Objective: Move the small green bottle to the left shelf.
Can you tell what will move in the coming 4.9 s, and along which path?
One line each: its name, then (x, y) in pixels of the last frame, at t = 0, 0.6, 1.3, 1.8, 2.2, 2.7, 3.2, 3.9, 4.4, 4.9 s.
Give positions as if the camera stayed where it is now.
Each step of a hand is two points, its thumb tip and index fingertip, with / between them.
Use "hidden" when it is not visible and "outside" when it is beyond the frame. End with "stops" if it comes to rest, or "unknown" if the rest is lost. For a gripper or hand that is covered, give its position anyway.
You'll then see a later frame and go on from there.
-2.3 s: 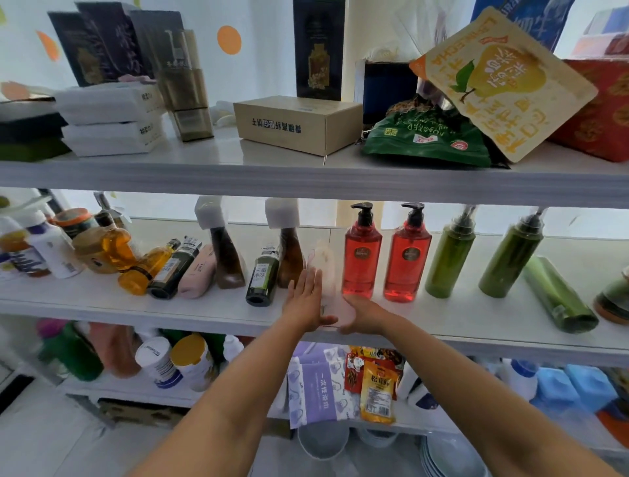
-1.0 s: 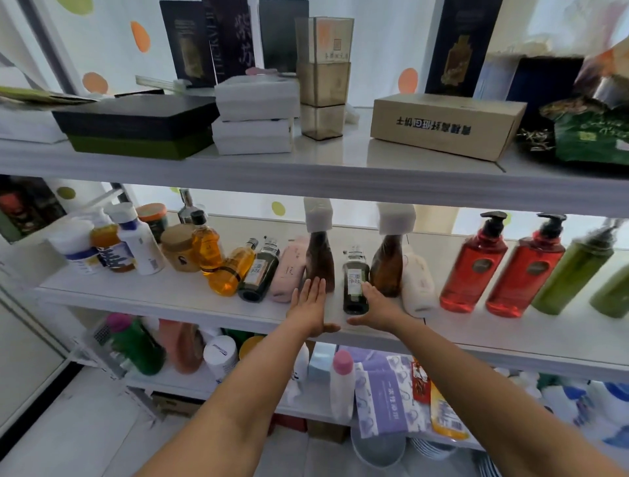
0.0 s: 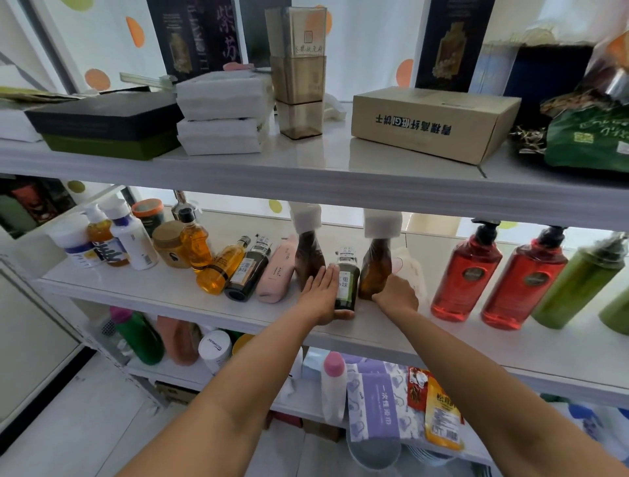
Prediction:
dark green pump bottle with white label: (346, 282) (346, 282) (346, 282) (344, 283) (343, 295) (284, 332) (171, 305) (261, 258) (260, 250) (264, 254)
left hand: (355, 310)/(335, 263) (370, 321)/(352, 271) (355, 310)/(337, 271) (355, 316)/(332, 297) (341, 312)/(334, 305) (263, 358)/(270, 352) (150, 332)/(159, 320) (249, 274)/(254, 275) (248, 270)/(254, 266) (257, 274)/(252, 270)
right hand: (378, 294)/(385, 287) (387, 299)/(405, 281) (373, 291)/(387, 289) (340, 301)/(349, 304) (341, 308)/(347, 310) (274, 333)/(277, 336) (157, 311)/(168, 310) (251, 258)/(268, 259) (254, 253)/(266, 243) (262, 257)/(279, 237)

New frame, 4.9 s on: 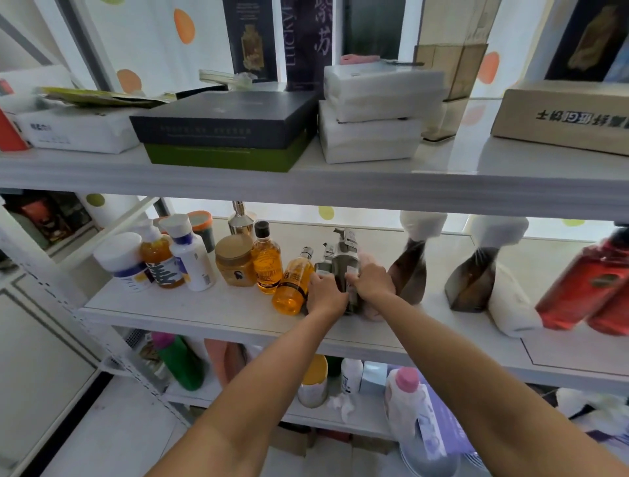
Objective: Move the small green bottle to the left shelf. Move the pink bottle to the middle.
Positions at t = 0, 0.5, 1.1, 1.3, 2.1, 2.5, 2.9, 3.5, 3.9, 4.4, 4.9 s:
dark green pump bottle with white label: (346, 268) (348, 298) stops
pink lotion bottle: (371, 295) (371, 295) (371, 295) (371, 295) (379, 268) (383, 273) (388, 276) (395, 285) (448, 336) (567, 338) (517, 291)
amber spray bottle with wrapped top: (475, 275) (475, 275) (475, 275) (477, 273) (454, 270) (448, 268) stops
left hand: (346, 290)/(334, 286) (389, 300)/(365, 259) (436, 276)/(399, 258) (432, 268)/(403, 252) (411, 289)/(376, 267) (402, 294)/(372, 285) (381, 293)/(377, 287) (410, 287)/(392, 298) (474, 353)/(446, 356) (599, 363)/(564, 359) (537, 301)/(508, 303)
right hand: (348, 271)/(360, 247) (405, 302)/(412, 318) (487, 293)/(508, 268) (476, 296)/(489, 272) (446, 304)/(453, 313) (398, 292)/(396, 303) (387, 294)/(391, 296) (402, 302)/(404, 305) (472, 364)/(461, 361) (605, 380)/(576, 373) (531, 316)/(523, 317)

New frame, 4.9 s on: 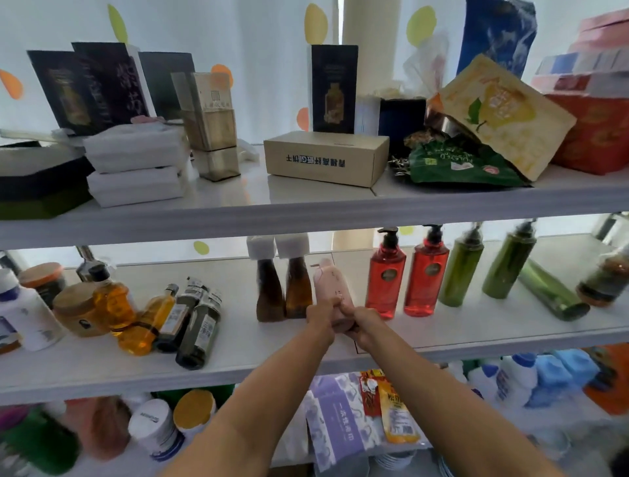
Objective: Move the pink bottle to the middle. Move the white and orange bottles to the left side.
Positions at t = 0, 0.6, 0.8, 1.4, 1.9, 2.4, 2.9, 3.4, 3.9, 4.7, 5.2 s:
pink lotion bottle: (333, 293) (317, 297) (316, 299) (317, 308) stops
white pump bottle with blue label: (25, 313) (25, 313) (25, 313) (25, 313) (25, 313) (25, 313) (25, 313) (19, 312) (20, 312) outside outside
left hand: (341, 299)/(330, 305) (317, 310)/(314, 315) (320, 319)/(310, 320) (238, 383)/(214, 322) (76, 399)/(66, 337) (24, 392)/(18, 333) outside outside outside outside outside
right hand: (336, 312)/(339, 314) (314, 314)/(319, 318) (319, 316)/(325, 321) (233, 386)/(249, 317) (88, 386)/(115, 315) (45, 376)/(66, 311) outside/(27, 309) outside/(26, 302) outside/(22, 286) outside outside

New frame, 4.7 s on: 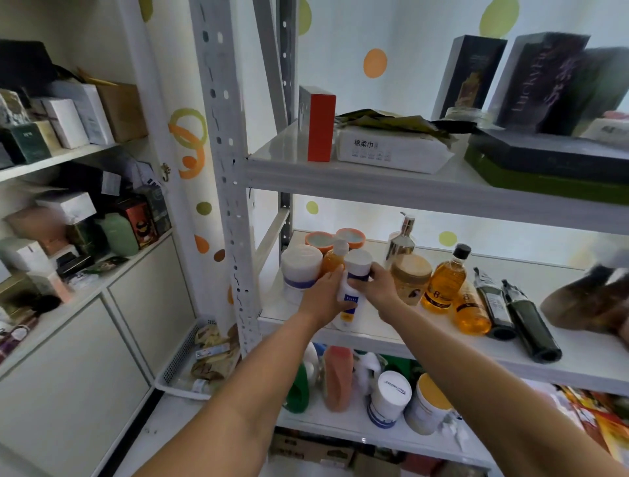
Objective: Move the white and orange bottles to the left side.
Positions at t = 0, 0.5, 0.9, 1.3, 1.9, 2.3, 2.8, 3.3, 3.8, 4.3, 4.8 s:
white pump bottle with blue label: (351, 290) (329, 282) (326, 286) (322, 286) (350, 269) (350, 267) (350, 262) (347, 263) (347, 268) stops
orange pump bottle: (333, 261) (333, 261) (333, 261) (339, 272) (372, 278) stops
left hand: (357, 303)/(346, 269) (345, 294)/(323, 270) (342, 290)/(320, 269) (338, 293)/(314, 271) (366, 274)/(349, 254) (366, 265)/(348, 256) (362, 268)/(348, 254) (363, 280)/(335, 260) (370, 308)/(340, 286) (412, 332)/(423, 283) (556, 380)/(548, 317)
right hand: (348, 279)/(358, 267) (328, 282)/(335, 259) (340, 258)/(350, 243) (329, 265)/(339, 245) (368, 272)/(377, 249) (375, 274)/(385, 250) (373, 276)/(383, 248) (373, 276)/(383, 255) (389, 298)/(405, 262) (447, 328)/(447, 278) (565, 378)/(584, 313)

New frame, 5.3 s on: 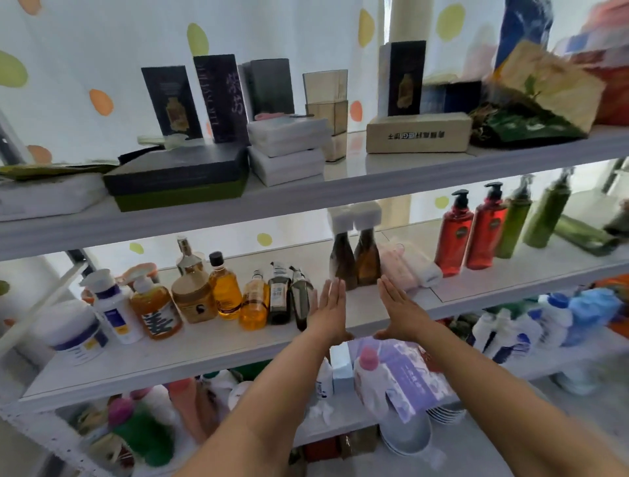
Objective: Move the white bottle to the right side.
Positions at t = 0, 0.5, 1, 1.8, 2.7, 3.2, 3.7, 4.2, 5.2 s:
left hand: (354, 331)/(339, 278) (476, 307)/(460, 256) (598, 277)/(580, 234) outside outside outside outside outside outside
right hand: (368, 331)/(380, 273) (492, 300)/(507, 248) (610, 285)/(618, 240) outside outside outside outside outside outside

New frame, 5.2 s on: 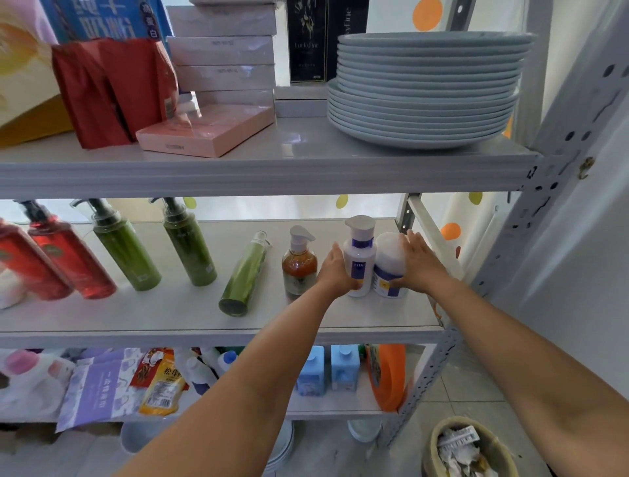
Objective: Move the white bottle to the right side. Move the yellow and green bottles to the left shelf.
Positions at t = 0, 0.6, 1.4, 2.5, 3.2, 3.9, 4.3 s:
white jar with blue label: (390, 266) (382, 276) hidden hidden hidden hidden hidden
left hand: (365, 285)/(342, 245) (290, 329)/(300, 279) (63, 356)/(61, 290) outside outside outside outside
right hand: (386, 283)/(401, 234) (318, 324)/(323, 274) (99, 357)/(101, 278) outside outside outside outside

